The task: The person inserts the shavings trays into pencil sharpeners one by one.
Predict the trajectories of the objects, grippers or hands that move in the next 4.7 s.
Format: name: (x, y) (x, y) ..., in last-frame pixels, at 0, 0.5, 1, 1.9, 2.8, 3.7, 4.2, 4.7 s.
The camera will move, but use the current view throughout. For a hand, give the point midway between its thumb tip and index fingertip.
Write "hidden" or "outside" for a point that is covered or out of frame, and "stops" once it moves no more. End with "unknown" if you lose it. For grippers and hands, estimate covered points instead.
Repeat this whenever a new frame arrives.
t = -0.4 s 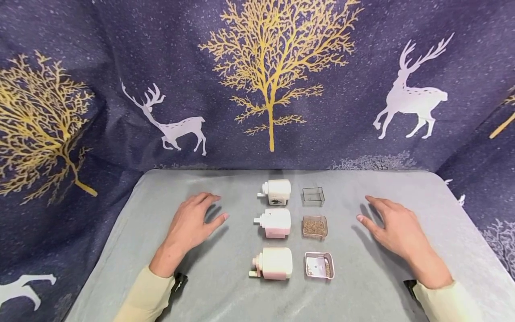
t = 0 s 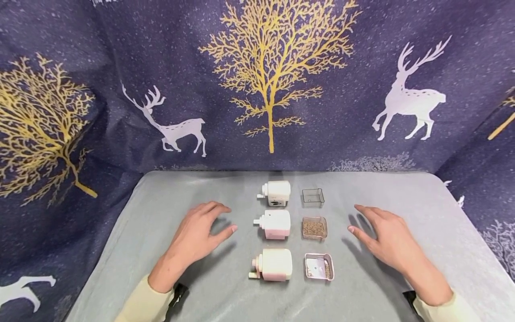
pink transparent shavings tray: (319, 267) (319, 267) (319, 267) (318, 266) (312, 268) (303, 267) (299, 267) (297, 267)
left hand: (231, 220) (247, 237) (261, 253) (275, 265) stops
right hand: (353, 217) (344, 231) (332, 244) (321, 267) (317, 273) (305, 273) (300, 275) (296, 274)

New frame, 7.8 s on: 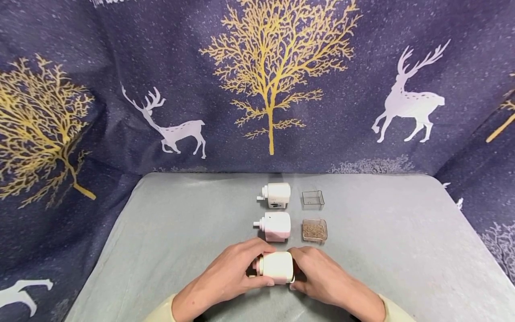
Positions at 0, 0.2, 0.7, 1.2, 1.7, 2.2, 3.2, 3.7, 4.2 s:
left hand: (275, 269) (275, 269) (275, 270) (275, 270) (275, 270) (275, 269) (271, 251) (266, 233) (268, 221)
right hand: (288, 278) (288, 278) (288, 279) (288, 278) (286, 278) (286, 279) (300, 253) (312, 233) (319, 229)

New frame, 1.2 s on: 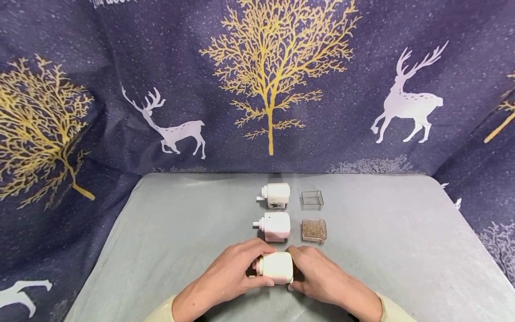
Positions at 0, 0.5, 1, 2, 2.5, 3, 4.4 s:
left hand: (275, 270) (274, 270) (275, 269) (271, 251) (266, 234) (268, 221) (271, 223)
right hand: (288, 278) (286, 278) (286, 279) (299, 253) (312, 233) (319, 229) (319, 233)

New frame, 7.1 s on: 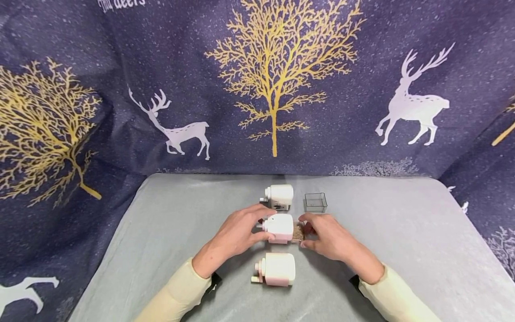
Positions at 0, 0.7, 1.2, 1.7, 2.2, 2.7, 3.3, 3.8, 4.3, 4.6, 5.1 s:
right hand: (299, 234) (296, 238) (295, 240) (293, 240) (291, 240) (289, 239) (289, 239) (289, 239) (290, 239) (295, 235) (304, 223)

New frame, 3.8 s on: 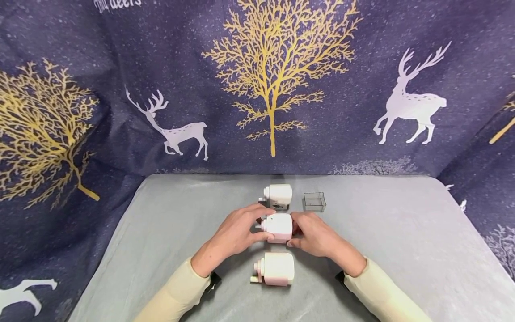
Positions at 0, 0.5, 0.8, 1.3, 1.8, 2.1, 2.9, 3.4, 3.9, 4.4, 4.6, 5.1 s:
clear gray shavings tray: (314, 201) (314, 201) (314, 201) (314, 201) (314, 201) (314, 201) (314, 201) (313, 201) (312, 202) (308, 202) (307, 202) (303, 202)
left hand: (273, 225) (274, 225) (274, 223) (272, 215) (264, 204) (264, 198) (273, 192) stops
right hand: (288, 239) (289, 239) (294, 235) (302, 222) (313, 209) (317, 203) (320, 199) (320, 202) (322, 203) (317, 204) (315, 203) (312, 203)

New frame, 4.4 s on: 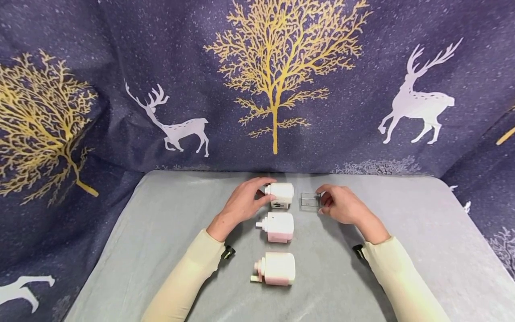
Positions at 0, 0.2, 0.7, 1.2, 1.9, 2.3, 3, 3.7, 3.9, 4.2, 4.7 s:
clear gray shavings tray: (311, 201) (309, 202) (306, 201) (301, 201) (299, 200) (298, 200) (296, 200) (294, 199) (294, 199) (294, 199) hidden
right hand: (319, 203) (317, 203) (314, 202) (309, 202) (305, 201) (304, 201) (297, 200) (294, 200) stops

